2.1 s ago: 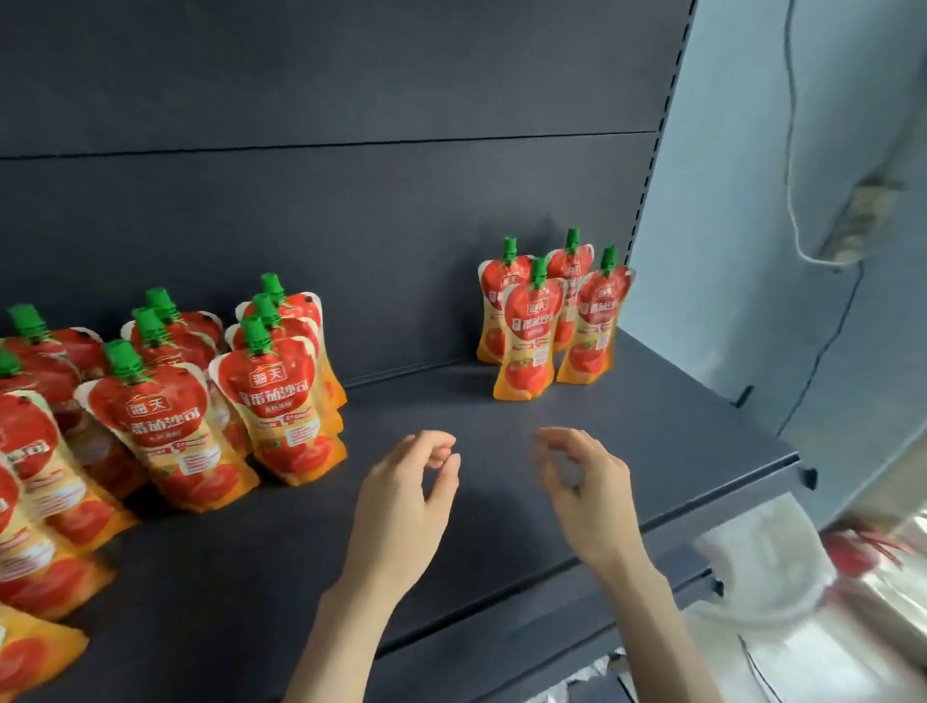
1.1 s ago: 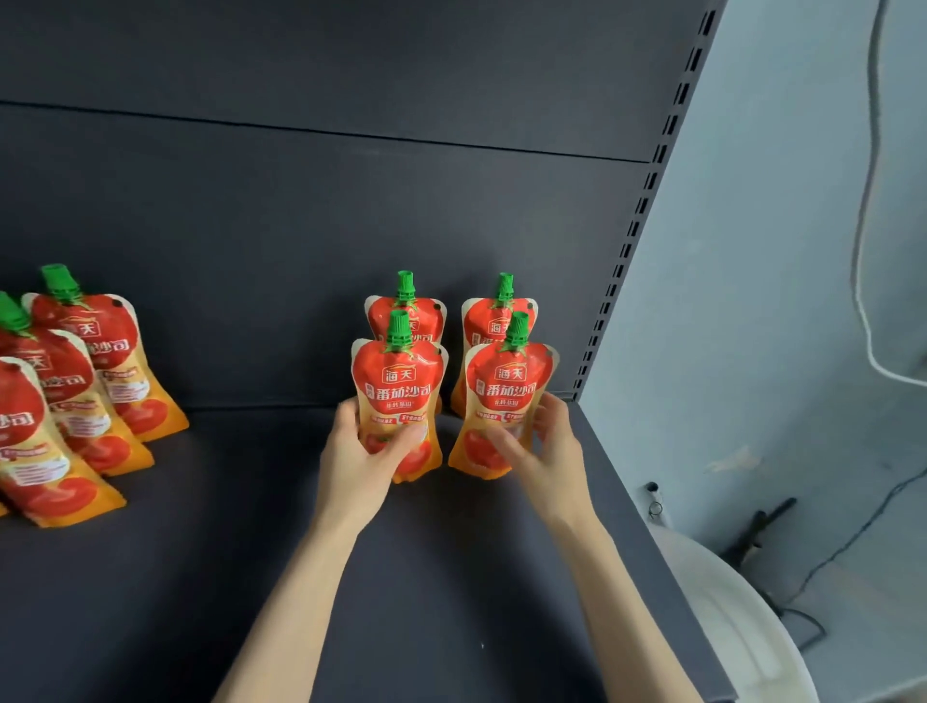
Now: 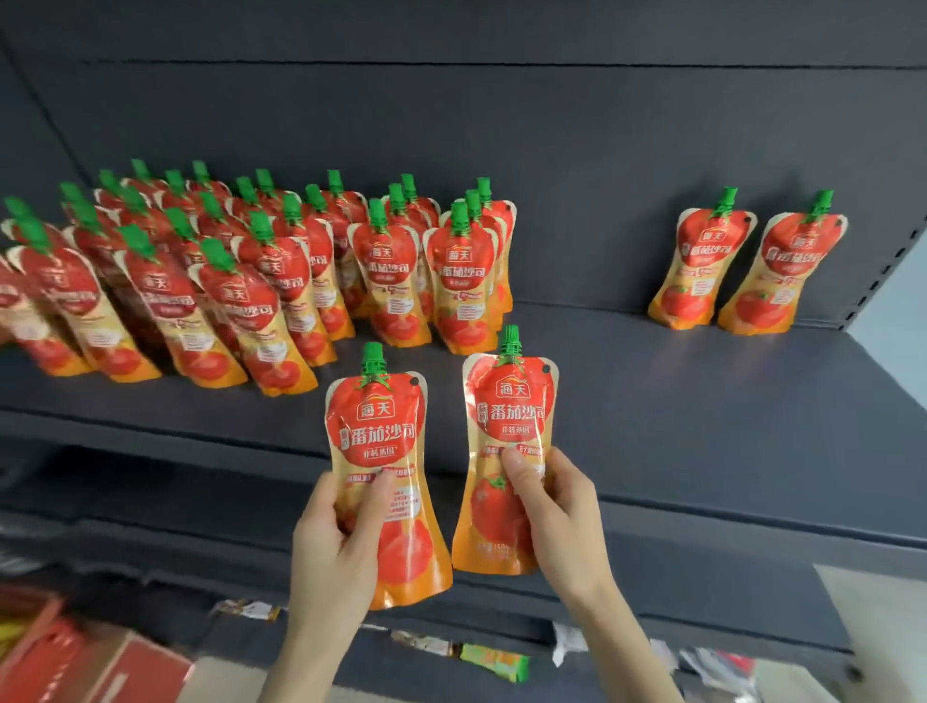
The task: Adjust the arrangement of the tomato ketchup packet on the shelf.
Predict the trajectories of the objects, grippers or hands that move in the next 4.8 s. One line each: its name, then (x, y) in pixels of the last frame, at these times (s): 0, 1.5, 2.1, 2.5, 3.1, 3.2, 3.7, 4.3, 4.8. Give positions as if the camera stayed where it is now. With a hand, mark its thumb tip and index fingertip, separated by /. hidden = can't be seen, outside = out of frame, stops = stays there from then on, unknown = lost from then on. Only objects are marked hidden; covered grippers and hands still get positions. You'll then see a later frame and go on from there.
red ketchup pouch with green cap: (382, 486) (375, 302) (375, 303) (377, 303) (377, 302) (376, 302) (370, 296) (374, 284) (374, 284)
red ketchup pouch with green cap: (504, 461) (458, 311) (461, 313) (461, 315) (457, 312) (457, 312) (456, 310) (459, 301) (459, 301)
left hand: (390, 478)/(387, 470) (383, 330)/(364, 307) (380, 332)/(357, 305) (383, 333)/(360, 306) (383, 334)/(359, 303) (382, 333)/(357, 303) (375, 338)/(351, 306) (593, 428)/(595, 416) (803, 396)/(796, 385)
right hand: (507, 452)/(497, 460) (438, 348)/(464, 327) (448, 350)/(469, 325) (447, 353)/(467, 328) (443, 348)/(467, 322) (442, 348)/(466, 323) (445, 345)/(479, 322) (686, 445)/(679, 436) (895, 418)/(881, 404)

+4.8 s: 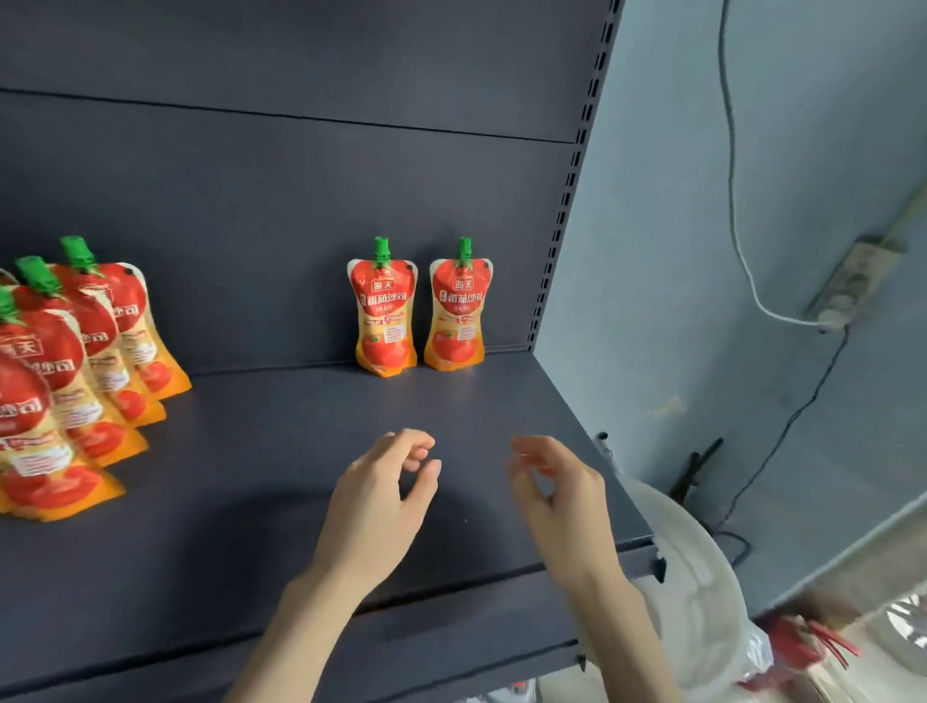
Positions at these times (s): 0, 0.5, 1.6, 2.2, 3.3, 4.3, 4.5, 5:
red ketchup pouch with green cap: (384, 315) (384, 315) (137, 523) outside outside outside outside outside
red ketchup pouch with green cap: (458, 312) (458, 312) (284, 468) outside outside outside outside outside
left hand: (435, 458)/(433, 446) (401, 336)/(347, 301) (134, 531)/(131, 495) outside outside outside outside outside
right hand: (515, 459)/(506, 446) (455, 338)/(469, 316) (272, 480)/(273, 463) outside outside/(4, 524) outside/(22, 503) outside/(28, 501) outside/(27, 498)

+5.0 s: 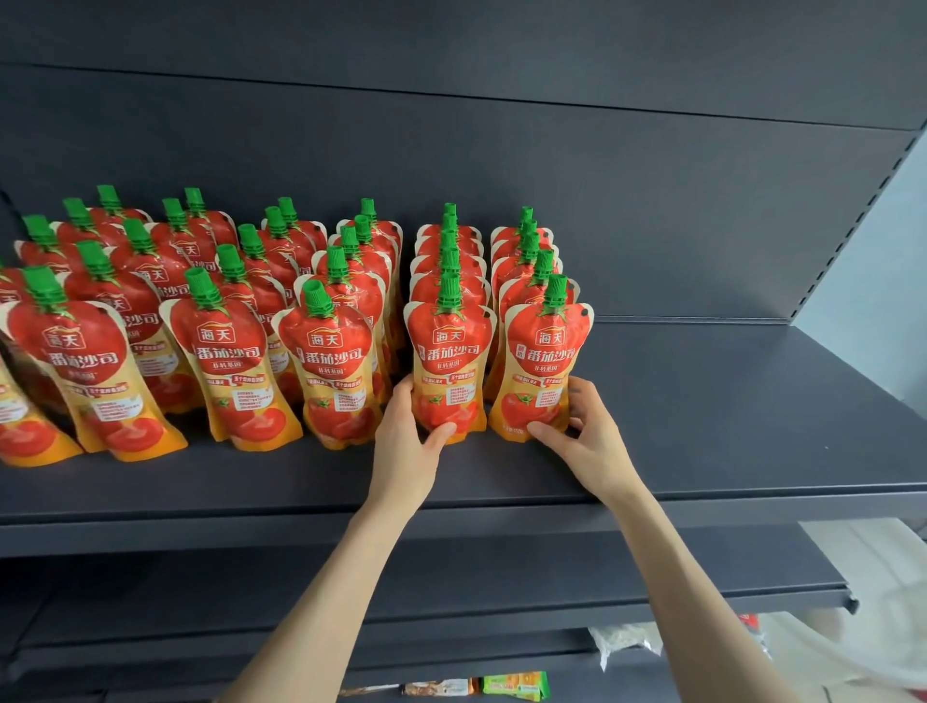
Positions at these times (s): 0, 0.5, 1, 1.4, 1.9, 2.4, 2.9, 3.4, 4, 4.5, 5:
red ketchup pouch with green cap: (232, 370) (232, 370) (232, 370) (232, 370) (232, 370) (232, 370) (260, 372) (261, 370) (257, 370) stops
red ketchup pouch with green cap: (332, 373) (332, 373) (332, 373) (332, 373) (332, 373) (332, 373) (349, 375) stops
left hand: (457, 418)/(420, 373) (458, 418)/(423, 376) (455, 417)/(423, 379) (458, 420)/(417, 374) (359, 444)/(337, 425) (259, 417)/(185, 382) (269, 407)/(221, 373) (272, 403)/(229, 373) (271, 405)/(225, 372) stops
right hand: (528, 420)/(550, 381) (520, 416)/(541, 379) (515, 417)/(535, 381) (521, 424)/(548, 382) (487, 455)/(500, 426) (312, 422)/(362, 371) (316, 415)/(353, 379) (322, 413)/(360, 376) (321, 411)/(363, 372) (319, 412)/(372, 368) (324, 412)/(377, 370)

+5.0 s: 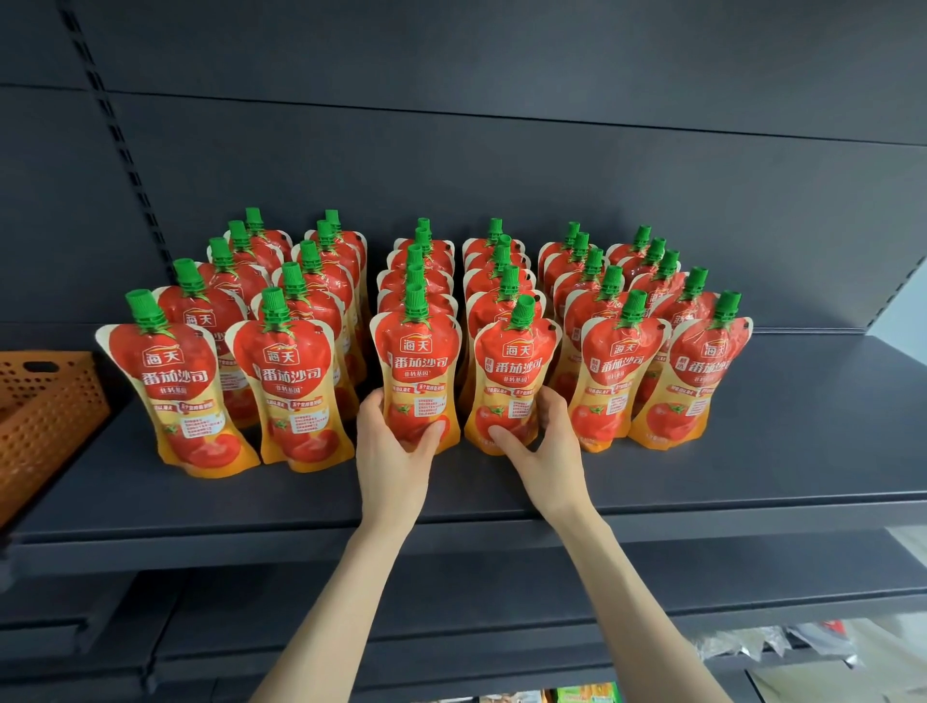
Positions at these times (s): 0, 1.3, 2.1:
left hand: (444, 416)/(391, 384) (438, 420)/(392, 387) (433, 427)/(372, 390)

